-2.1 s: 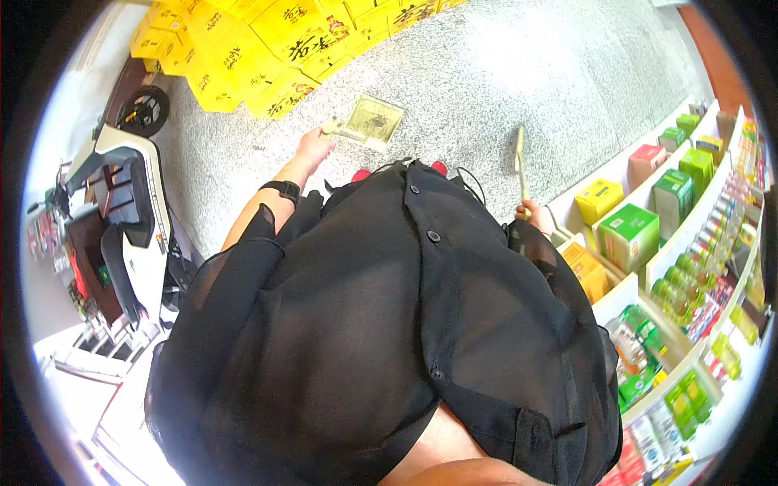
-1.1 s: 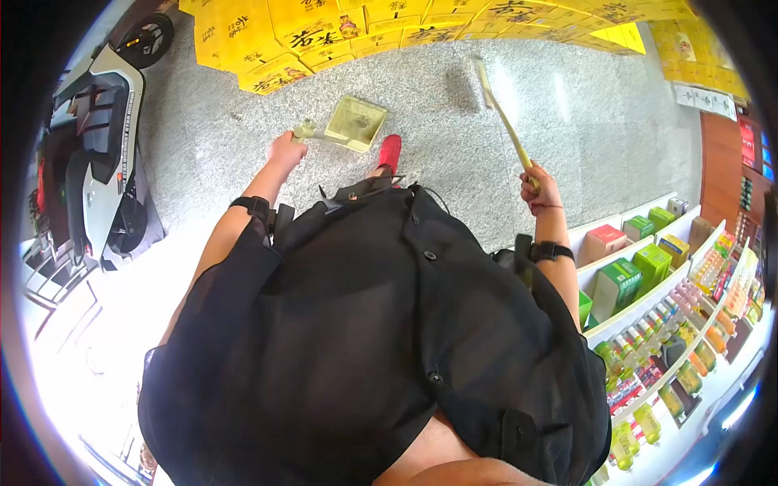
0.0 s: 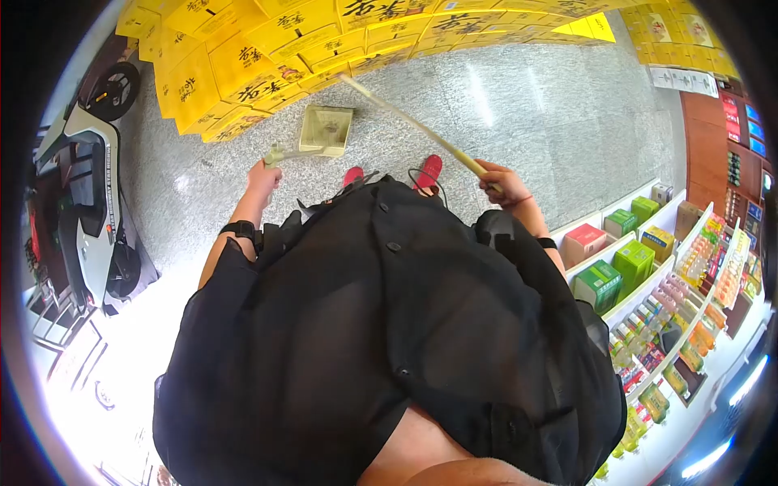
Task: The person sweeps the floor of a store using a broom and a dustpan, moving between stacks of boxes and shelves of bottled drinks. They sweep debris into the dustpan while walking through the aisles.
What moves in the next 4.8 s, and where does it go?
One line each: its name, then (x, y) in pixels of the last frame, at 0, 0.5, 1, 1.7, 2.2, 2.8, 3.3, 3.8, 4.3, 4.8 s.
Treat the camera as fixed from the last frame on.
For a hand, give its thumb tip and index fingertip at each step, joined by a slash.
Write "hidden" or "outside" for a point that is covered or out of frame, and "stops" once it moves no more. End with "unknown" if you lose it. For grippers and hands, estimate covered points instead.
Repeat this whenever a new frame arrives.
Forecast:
pale green long-handled dustpan: (322, 132) (379, 123) (450, 116) (483, 108) (496, 85) (529, 66) (541, 56) (554, 60) (582, 88) (601, 107)
pale green broom: (407, 118) (545, 111) (505, 116) (571, 151) (589, 185) (572, 90) (596, 92) (624, 144) (614, 109) (636, 138)
left hand: (279, 174)/(279, 164) (341, 156)/(337, 148) (407, 140)/(403, 132) (440, 109)/(437, 102) (458, 85)/(457, 79) (500, 66)/(495, 61) (512, 56)/(509, 54) (531, 60)/(527, 57) (569, 90)/(563, 84) (588, 104)/(583, 97)
right hand: (483, 176)/(474, 163) (547, 138)/(553, 144) (542, 158)/(532, 146) (590, 221)/(585, 211) (591, 199)/(591, 202) (595, 134)/(587, 125) (632, 155)/(621, 148) (627, 159)/(627, 161) (630, 145)/(623, 135) (653, 191)/(646, 183)

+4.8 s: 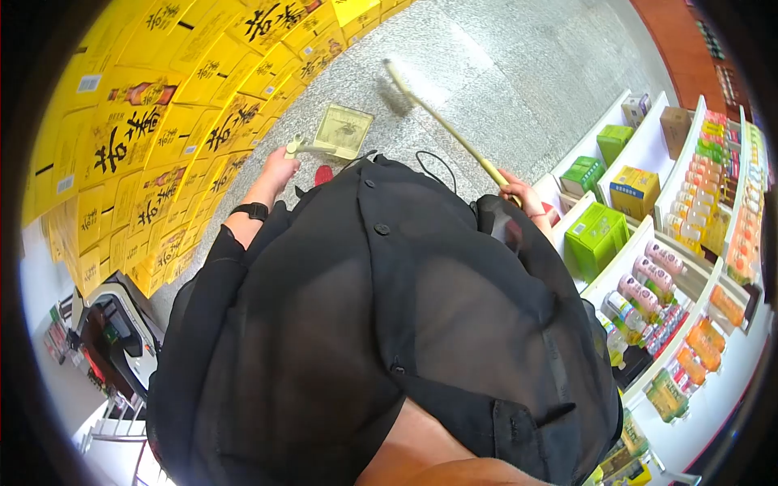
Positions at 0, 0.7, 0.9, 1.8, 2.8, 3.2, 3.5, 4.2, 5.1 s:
pale green long-handled dustpan: (340, 132) (373, 126) (384, 123) (411, 96) (463, 55) (477, 56) (492, 55) (532, 63) (549, 65)
pale green broom: (438, 118) (509, 161) (468, 136) (553, 184) (513, 72) (566, 98) (604, 132) (582, 76) (633, 127)
left hand: (297, 165)/(299, 153) (327, 153)/(331, 140) (339, 146)/(344, 133) (370, 104)/(371, 95) (442, 67)/(439, 63) (448, 61)/(443, 57) (464, 62)/(459, 57) (516, 70)/(509, 64) (534, 69)/(527, 62)
right hand: (504, 186)/(499, 171) (511, 208)/(511, 207) (501, 189)/(497, 177) (555, 221)/(554, 222) (567, 125)/(556, 115) (603, 160)/(596, 155) (614, 151)/(613, 153) (620, 115)/(608, 107) (642, 140)/(642, 142)

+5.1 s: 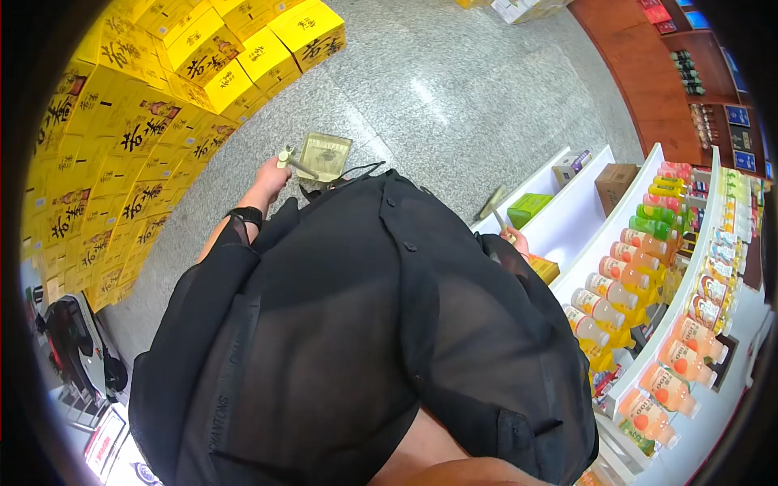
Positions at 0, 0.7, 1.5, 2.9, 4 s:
pale green long-handled dustpan: (321, 158) (340, 130) (367, 70) (382, 47) (420, 33)
pale green broom: (495, 209) (402, 133) (520, 123) (530, 76) (483, 20)
left hand: (287, 173)/(289, 163) (309, 144)/(310, 136) (326, 83)/(326, 78) (349, 66)/(347, 64) (403, 46)/(393, 44)
right hand: (508, 226)/(507, 230) (453, 174)/(446, 162) (525, 138)/(526, 140) (540, 89)/(541, 92) (537, 35)/(526, 36)

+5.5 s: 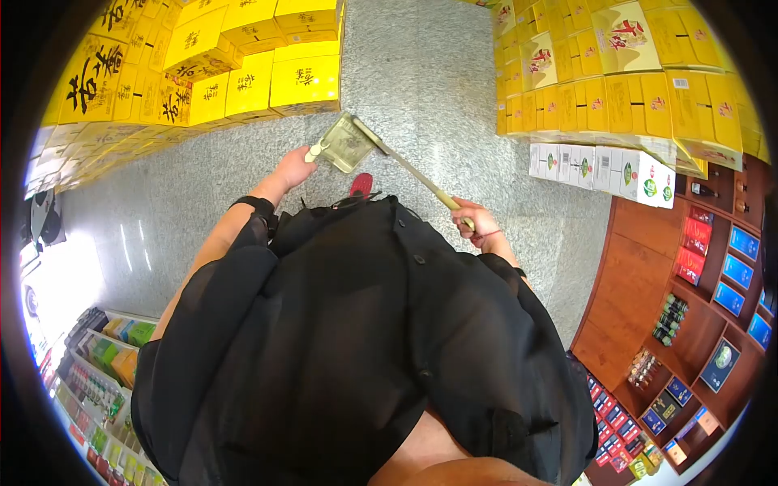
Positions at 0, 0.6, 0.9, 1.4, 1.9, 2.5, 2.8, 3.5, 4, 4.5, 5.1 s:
pale green long-handled dustpan: (345, 146) (348, 126) (360, 113) (394, 89) (415, 74) (436, 51) (442, 35) (445, 8) outside outside outside
pale green broom: (404, 163) (468, 124) (443, 105) (459, 90) (505, 50) (503, 50) (508, 46) (528, 22) (492, 10) outside outside
left hand: (314, 166)/(311, 158) (318, 153)/(316, 145) (329, 140)/(328, 132) (364, 114)/(359, 110) (384, 98)/(379, 93) (408, 65)/(402, 62) (415, 43)/(409, 41) (412, 8)/(410, 8) outside outside outside
right hand: (456, 213)/(451, 200) (481, 153)/(484, 153) (462, 149)/(461, 147) (516, 118)/(502, 112) (538, 79)/(531, 74) (537, 83)/(530, 79) (556, 81)/(542, 76) (530, 44)/(531, 45) (519, 42)/(511, 41) (554, 15)/(547, 17) (549, 10)/(539, 9)

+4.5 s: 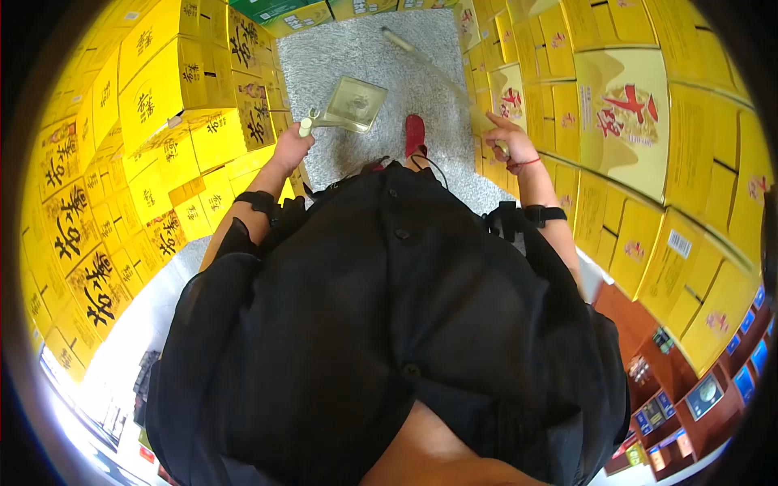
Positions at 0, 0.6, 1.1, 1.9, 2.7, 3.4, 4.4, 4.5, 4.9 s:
pale green long-handled dustpan: (353, 104) (380, 63) (390, 53) (353, 60) (292, 81) (281, 85) (274, 96) (274, 97) (273, 109)
pale green broom: (435, 72) (445, 56) (474, 16) (411, 46) (332, 31) (316, 18) (311, 51) (312, 41) (322, 66)
left hand: (312, 139)/(311, 133) (348, 104)/(345, 100) (356, 94)/(352, 90) (318, 99)/(315, 97) (269, 129)/(266, 125) (269, 133)/(267, 131) (270, 140)/(267, 139) (271, 145)/(268, 143) (267, 157)/(264, 156)
right hand: (489, 135)/(486, 117) (490, 101)/(480, 90) (528, 54)/(517, 44) (479, 75)/(461, 67) (369, 64)/(370, 60) (367, 27)/(364, 21) (387, 49)/(380, 43) (374, 44)/(372, 38) (375, 94)/(372, 87)

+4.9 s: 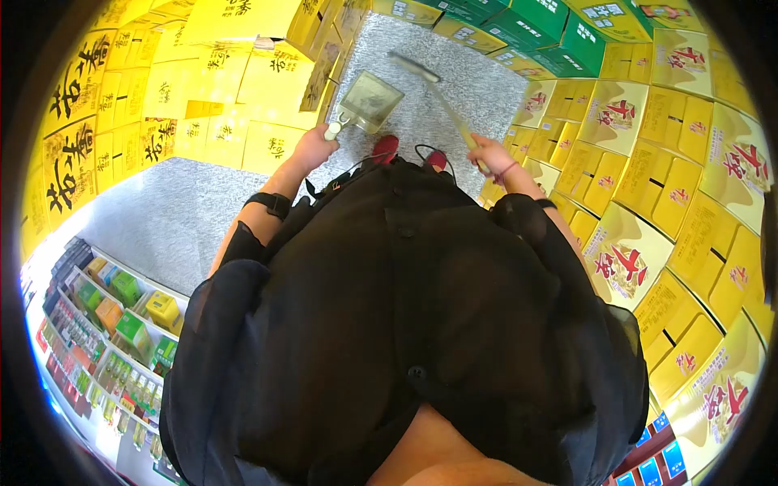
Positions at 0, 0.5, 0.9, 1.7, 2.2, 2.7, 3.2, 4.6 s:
pale green long-handled dustpan: (368, 102) (377, 102) (407, 105) (473, 118) (493, 138) (478, 137) (450, 157) (443, 308)
pale green broom: (439, 97) (443, 121) (525, 116) (541, 144) (556, 154) (506, 190) (502, 230) (424, 354)
left hand: (336, 144)/(332, 141) (338, 141)/(336, 136) (363, 138)/(363, 130) (425, 135)/(425, 127) (447, 150)/(447, 142) (433, 138)/(435, 130) (406, 140)/(411, 135) (429, 290)/(436, 287)
right hand: (468, 156)/(465, 145) (517, 193)/(510, 172) (534, 152)/(532, 144) (557, 216)/(552, 200) (544, 200)/(546, 200) (516, 265)/(517, 246) (485, 267)/(486, 260) (393, 372)/(398, 362)

